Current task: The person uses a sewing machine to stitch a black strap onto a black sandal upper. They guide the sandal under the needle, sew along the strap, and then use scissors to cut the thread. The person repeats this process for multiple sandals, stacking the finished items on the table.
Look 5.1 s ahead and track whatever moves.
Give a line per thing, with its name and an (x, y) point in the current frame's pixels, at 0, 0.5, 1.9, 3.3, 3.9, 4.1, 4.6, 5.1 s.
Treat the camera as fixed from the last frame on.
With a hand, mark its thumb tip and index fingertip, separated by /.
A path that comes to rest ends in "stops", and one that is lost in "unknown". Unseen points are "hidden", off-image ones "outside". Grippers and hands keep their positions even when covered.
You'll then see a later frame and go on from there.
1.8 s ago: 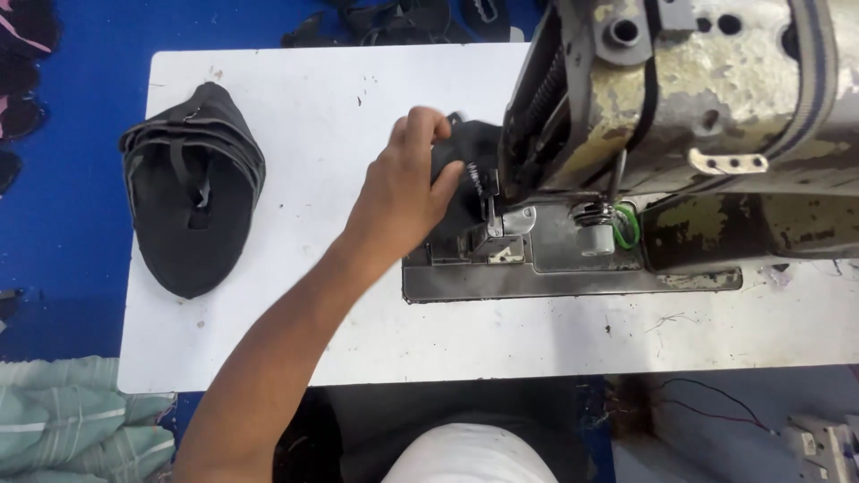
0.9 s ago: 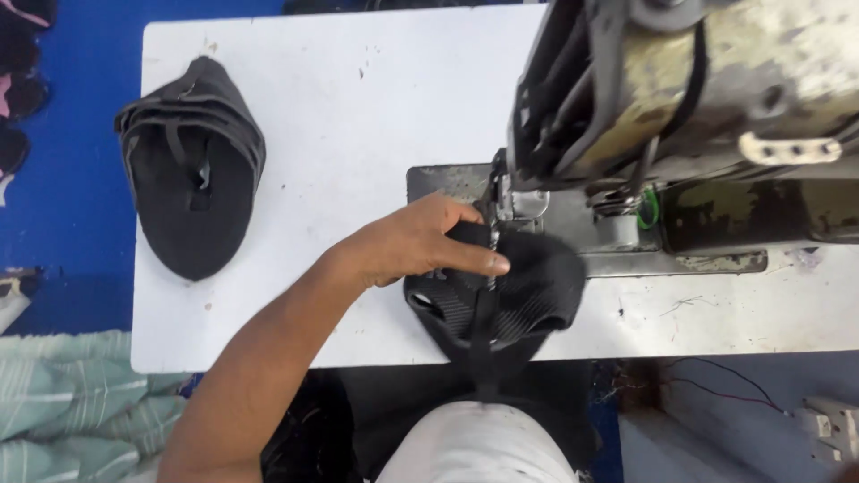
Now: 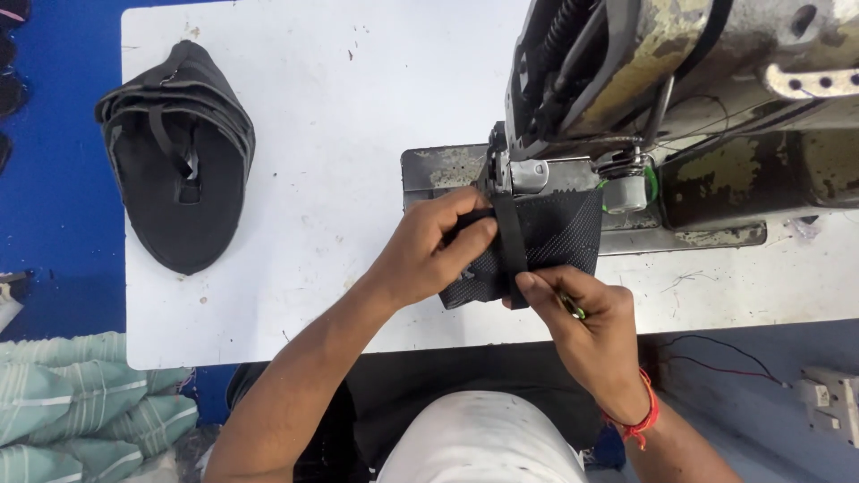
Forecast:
black sandal upper with strap: (523, 248) (520, 229) (511, 234) (498, 208) (499, 208) (494, 206) (488, 193) (491, 192)
thread snips with green grip: (572, 307) (578, 286) hidden (550, 284) (520, 295) (555, 291) (571, 226) (570, 200)
left hand: (495, 231)/(490, 231) (497, 212)/(489, 218) (502, 200)/(501, 206) (483, 235)/(472, 182) (495, 230)/(474, 189) (489, 231)/(464, 188) (496, 204)/(468, 163) (498, 188)/(472, 144)
right hand: (525, 282)/(519, 287) (531, 277)/(537, 254) (550, 197)/(555, 175) (525, 251)/(514, 229) (509, 267)/(507, 234) (523, 260)/(517, 230) (550, 207)/(546, 180) (546, 185)/(549, 172)

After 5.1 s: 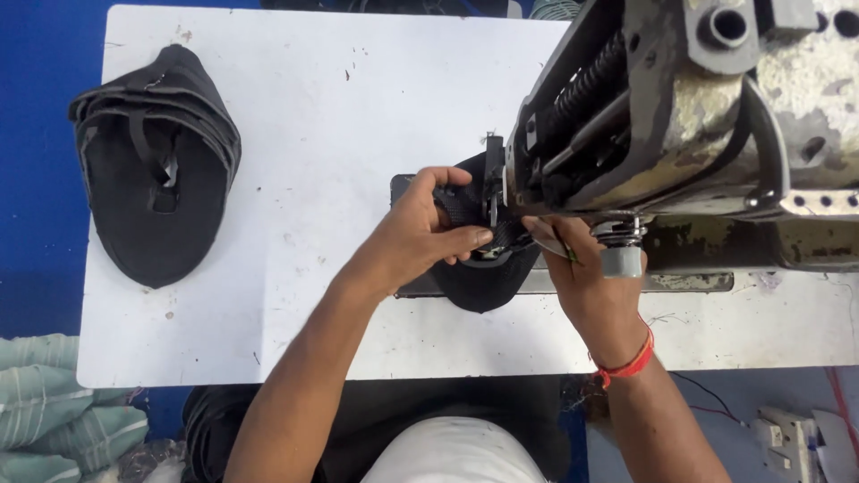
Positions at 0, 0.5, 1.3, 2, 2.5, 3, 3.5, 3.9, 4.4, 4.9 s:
black sandal upper with strap: (481, 231) (485, 230) (493, 220) (469, 221) (470, 223) (474, 229) (485, 241) (469, 226) (455, 176) (466, 141)
thread snips with green grip: (558, 246) (571, 239) (558, 253) (546, 266) (545, 257) (555, 265) (545, 315) (536, 306) (549, 241) (573, 324)
left hand: (489, 229)/(464, 179) (494, 228)/(465, 172) (490, 203)/(485, 185) (489, 229)/(477, 178) (484, 226)/(477, 175) (460, 196)/(464, 176) (483, 276)/(482, 269) (471, 260)/(470, 249) (470, 197)/(470, 187) (379, 226)/(368, 233)
right hand: (535, 228)/(539, 216) (539, 223)/(543, 215) (611, 210)/(597, 202) (546, 263)/(522, 215) (532, 258)/(526, 210) (541, 267)/(539, 228) (524, 283)/(518, 255) (523, 274)/(511, 245) (546, 236)/(534, 203) (558, 305)/(553, 293)

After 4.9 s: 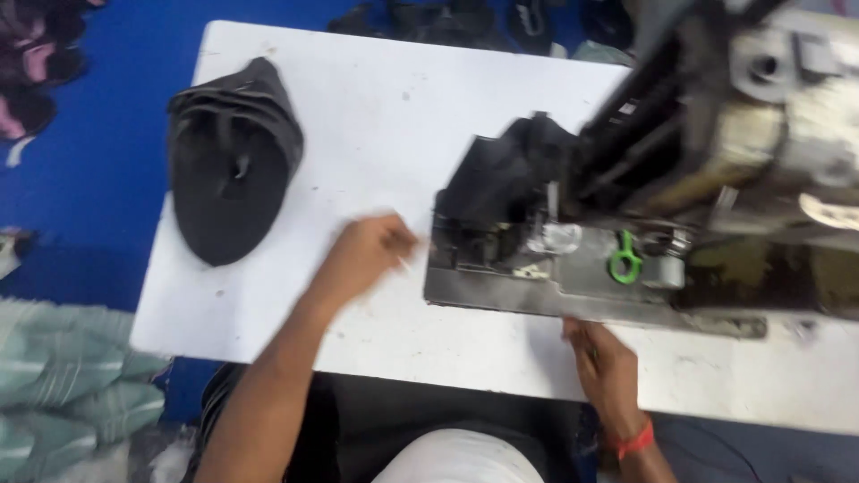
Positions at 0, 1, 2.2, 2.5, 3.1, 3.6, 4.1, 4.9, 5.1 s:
black sandal upper with strap: (232, 185) (78, 263) (575, 361) (566, 291) (546, 248) (549, 234) (541, 213) (523, 232) (528, 228)
thread snips with green grip: (588, 349) (586, 351) (636, 337) (609, 283) hidden hidden (627, 310) (561, 380) (555, 380)
stack of black sandal uppers: (236, 148) (217, 199) (221, 206) stops
left hand: (416, 230)/(404, 237) (192, 201)/(186, 210) (533, 332)/(534, 325) (542, 319)/(513, 290) (533, 279)/(511, 262) (535, 250)/(511, 235) (494, 256)/(483, 212) (515, 292)/(526, 244) (511, 288)/(524, 244)
right hand: (574, 329)/(570, 317) (569, 337)/(570, 327) (596, 414)/(605, 383) (562, 305)/(602, 283) (558, 268)/(564, 238) (587, 237)/(607, 226) (579, 280)/(576, 262) (537, 336)/(535, 313) (537, 338)/(531, 316)

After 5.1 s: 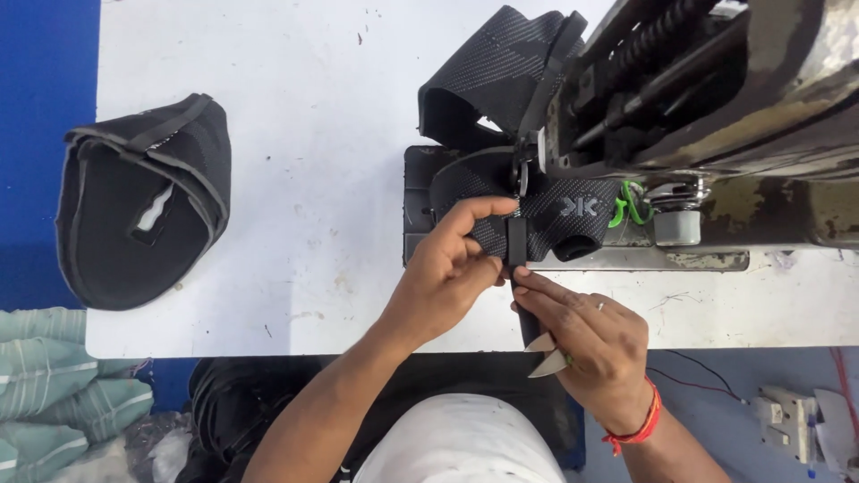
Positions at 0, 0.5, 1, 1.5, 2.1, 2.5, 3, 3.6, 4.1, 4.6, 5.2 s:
black sandal upper with strap: (494, 78) (494, 78) (494, 78) (494, 78) (482, 53) (401, 137) (410, 131) (410, 131) (394, 153) (373, 172) (368, 104)
black sandal upper with strap: (521, 208) (529, 191) (539, 152) (533, 179) (515, 203) (523, 184) (516, 186) (524, 178) (478, 178) stops
thread snips with green grip: (553, 356) (573, 285) (592, 218) hidden hidden hidden (557, 236) (563, 231) (598, 249) (535, 243) (459, 236)
left hand: (499, 259)/(510, 207) (519, 248)/(504, 212) (519, 197)/(499, 167) (524, 193)/(499, 153) (508, 142)/(487, 146) (511, 209)/(509, 193) (499, 193)/(501, 183) (490, 197)/(489, 200) (388, 181)/(366, 172) (383, 224)/(352, 233) (350, 173)/(295, 150)
right hand: (531, 310)/(523, 289) (559, 256)/(568, 220) (565, 197)/(570, 177) (581, 181)/(567, 162) (578, 190)/(569, 198) (595, 210)/(594, 187) (569, 237)/(536, 181) (558, 223)/(545, 172) (570, 251)/(577, 193) (433, 219)/(471, 217) (442, 252)/(485, 245)

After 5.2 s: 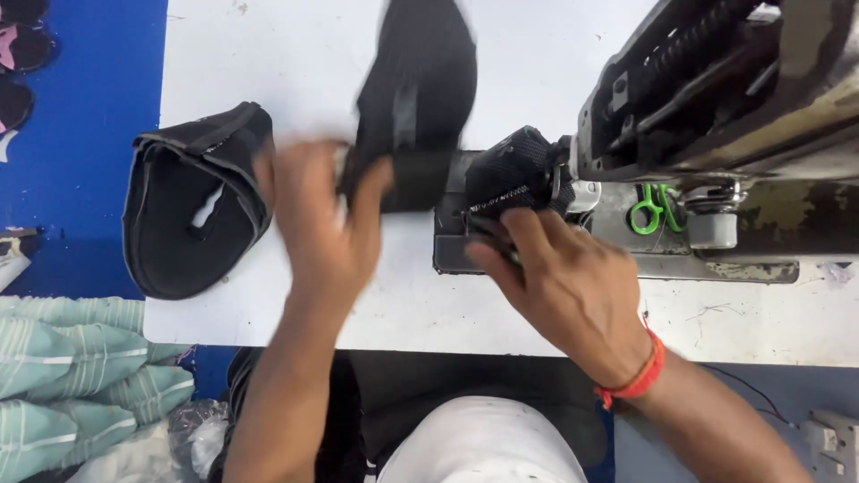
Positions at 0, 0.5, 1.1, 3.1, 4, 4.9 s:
black sandal upper with strap: (513, 177) (550, 213) (555, 192) (547, 232) (586, 257) (594, 253)
thread snips with green grip: (494, 236) (585, 306) (607, 279) hidden (614, 314) (630, 315)
left hand: (392, 172)/(343, 150) (512, 229)/(518, 210) (512, 216)/(515, 204) (556, 232)/(520, 219) (557, 231)/(549, 230) (554, 225)/(550, 225)
right hand: (477, 251)/(519, 246) (559, 288)/(576, 246) (597, 247)/(588, 224) (808, 415)/(814, 395) (569, 286)/(558, 295) (579, 297)/(571, 283)

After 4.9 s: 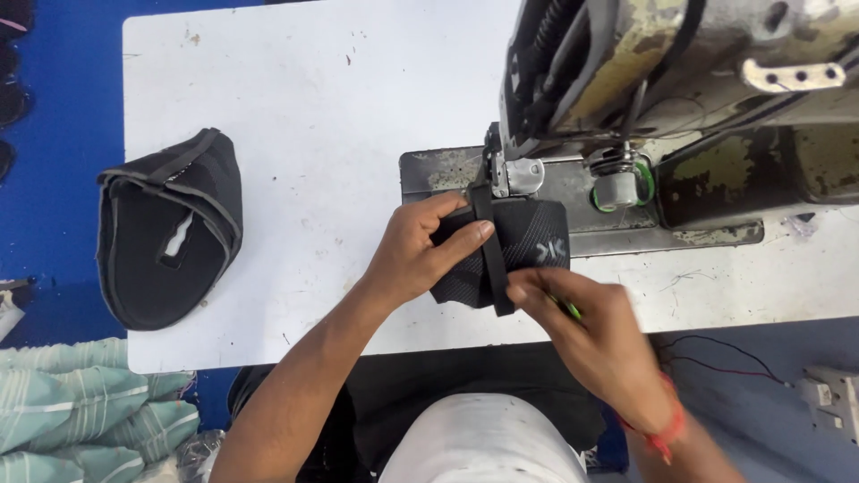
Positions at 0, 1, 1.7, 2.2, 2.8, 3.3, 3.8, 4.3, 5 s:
black sandal upper with strap: (503, 252) (509, 231) (508, 218) (500, 206) (498, 213) (499, 209) (483, 199) (483, 196) (496, 182)
thread snips with green grip: (568, 306) hidden hidden (534, 287) (523, 304) (576, 266) (570, 219) (566, 204) hidden
left hand: (487, 230)/(488, 230) (496, 202)/(495, 208) (505, 206)/(493, 196) (465, 256)/(443, 194) (483, 249)/(472, 202) (499, 247)/(475, 208) (487, 201)/(457, 174) (495, 193)/(462, 164) (490, 155)/(484, 161)
right hand: (518, 295)/(513, 283) (541, 198)/(541, 180) (550, 188)/(540, 173) (525, 263)/(510, 221) (508, 274)/(505, 243) (539, 251)/(535, 214) (540, 206)/(532, 176) (541, 196)/(540, 185) (577, 176)/(570, 166)

